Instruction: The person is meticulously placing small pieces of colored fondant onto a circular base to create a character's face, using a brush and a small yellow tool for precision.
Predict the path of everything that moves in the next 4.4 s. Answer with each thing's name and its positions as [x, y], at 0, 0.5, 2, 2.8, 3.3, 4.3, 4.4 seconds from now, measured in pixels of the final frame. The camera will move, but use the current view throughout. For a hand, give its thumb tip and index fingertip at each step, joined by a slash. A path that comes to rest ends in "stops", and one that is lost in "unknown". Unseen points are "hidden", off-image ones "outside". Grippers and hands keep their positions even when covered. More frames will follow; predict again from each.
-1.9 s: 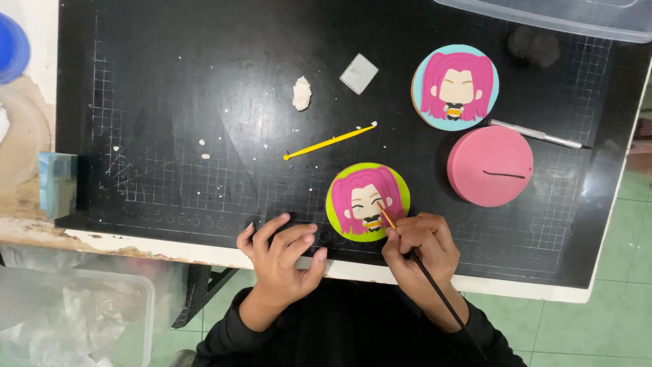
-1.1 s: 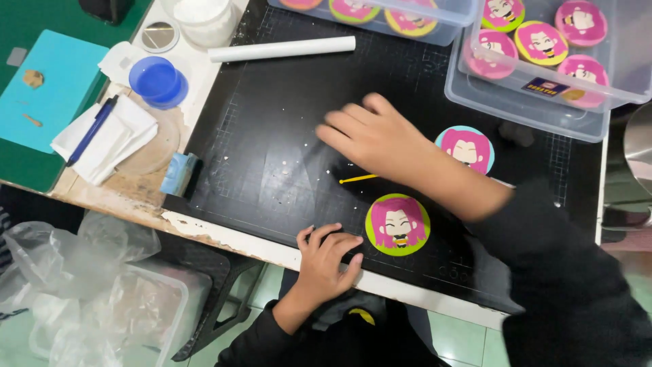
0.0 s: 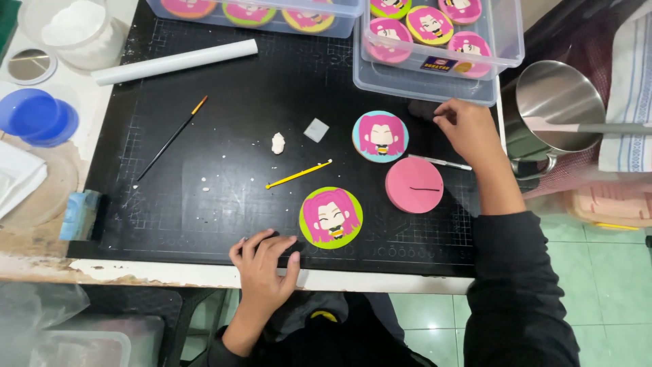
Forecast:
right hand: [437, 120]/[436, 116] [440, 116]/[440, 114] [442, 120]/[442, 116] [442, 120]/[445, 114] [456, 113]/[441, 108] [438, 118]/[445, 106] [439, 117]/[443, 110]

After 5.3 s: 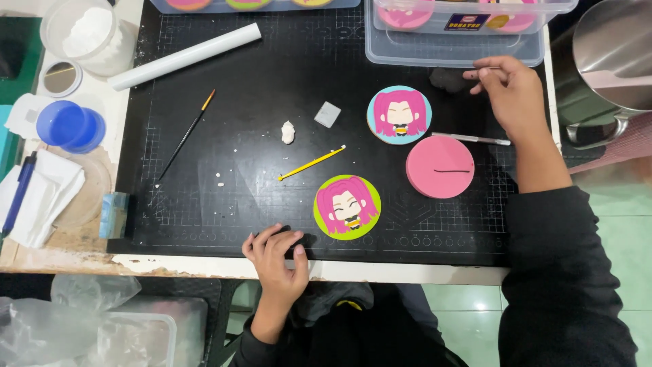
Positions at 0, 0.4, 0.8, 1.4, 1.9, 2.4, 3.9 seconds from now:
left hand: [297, 246]/[299, 237] [298, 246]/[300, 238] [297, 246]/[300, 238] [298, 246]/[302, 238] [297, 245]/[303, 238] [296, 248]/[302, 239] [275, 203]/[294, 183]
right hand: [484, 72]/[475, 66] [469, 76]/[475, 69] [476, 75]/[473, 67] [482, 76]/[474, 67] [465, 80]/[474, 70] [470, 79]/[471, 67] [307, 246]/[303, 244]

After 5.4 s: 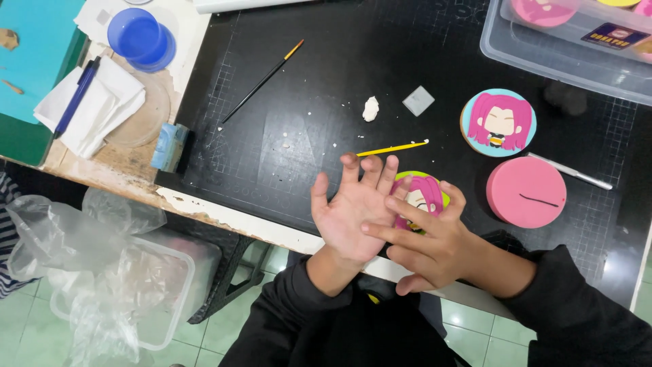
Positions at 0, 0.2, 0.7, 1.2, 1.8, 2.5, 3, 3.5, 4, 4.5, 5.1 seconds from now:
left hand: [321, 177]/[345, 162] [317, 176]/[341, 161] [319, 176]/[344, 162] [321, 178]/[346, 163] [321, 177]/[346, 162] [318, 175]/[344, 158] [319, 176]/[344, 159] [318, 175]/[343, 159] [320, 173]/[343, 157] [314, 194]/[334, 169] [300, 187]/[323, 160]
right hand: [397, 299]/[397, 259] [401, 300]/[396, 257] [404, 289]/[387, 240] [397, 283]/[383, 237] [391, 290]/[374, 243] [389, 299]/[371, 253] [399, 271]/[383, 218] [390, 291]/[372, 243] [400, 252]/[388, 203] [369, 219]/[390, 210] [384, 279]/[374, 235]

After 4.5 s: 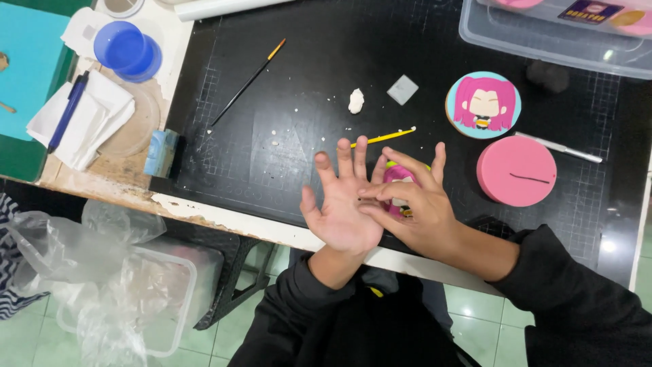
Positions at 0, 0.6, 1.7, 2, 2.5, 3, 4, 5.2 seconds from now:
green cookie with pink-haired character: [402, 191] [402, 191] [402, 191] [402, 191] [402, 191] [409, 197] [413, 200] [415, 200]
left hand: [304, 187]/[322, 160] [290, 181]/[309, 151] [298, 200]/[313, 166] [305, 203]/[319, 169] [394, 235]/[381, 179] [402, 234]/[393, 185] [414, 243]/[396, 196] [415, 239]/[392, 194]
right hand: [360, 207]/[379, 196] [377, 264]/[365, 221] [367, 203]/[380, 195] [368, 205]/[379, 198] [446, 197]/[471, 187] [443, 220]/[450, 211] [433, 235]/[412, 213] [408, 216]/[413, 208]

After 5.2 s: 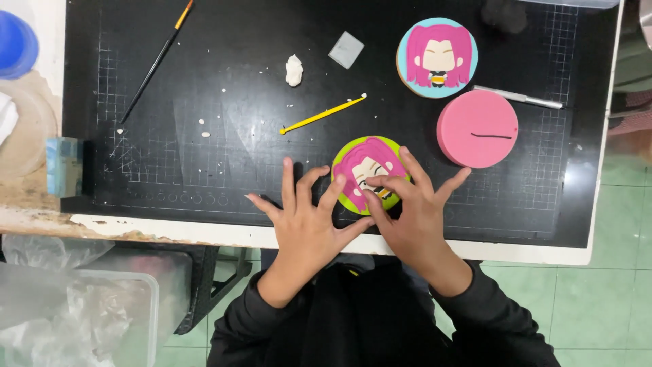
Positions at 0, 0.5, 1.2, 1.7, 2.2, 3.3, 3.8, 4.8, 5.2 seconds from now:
black fondant lump: [504, 14] [504, 14] [504, 14] [504, 14] [503, 6] [489, 11] stops
left hand: [377, 216]/[343, 174] [378, 218]/[343, 175] [377, 220]/[342, 179] [371, 213]/[334, 179] stops
right hand: [367, 193]/[369, 183] [367, 188]/[369, 187] [521, 77]/[561, 59] [534, 27]/outside [511, 26]/[517, 10] [513, 25]/[518, 5] [515, 23]/[513, 19] [522, 34]/[505, 14] [531, 14]/[520, 11]

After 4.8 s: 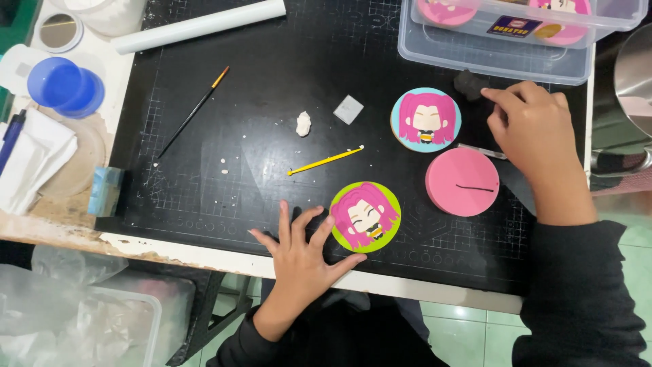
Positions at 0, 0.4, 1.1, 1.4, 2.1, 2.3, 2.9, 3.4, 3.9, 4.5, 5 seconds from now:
black fondant lump: [471, 85] [471, 85] [471, 85] [471, 85] [471, 85] [471, 85] [471, 85] [471, 85] [471, 85] [481, 88] [463, 105]
left hand: [364, 258]/[333, 219] [364, 259]/[334, 219] [341, 253]/[334, 226] [339, 264]/[341, 237] [382, 266]/[382, 261] [382, 263]/[382, 255] [381, 258]/[380, 253] [381, 255]/[378, 261] [285, 228]/[284, 225] [274, 238]/[288, 233] [340, 251]/[349, 245]
right hand: [502, 107]/[486, 91] [508, 92]/[499, 90] [495, 107]/[494, 114] [403, 190]/[404, 186] [383, 258]/[387, 260] [390, 254]/[386, 255] [393, 252]/[389, 254] [389, 254]/[387, 255] [516, 98]/[505, 82] [486, 110]/[496, 105] [367, 250]/[362, 247]

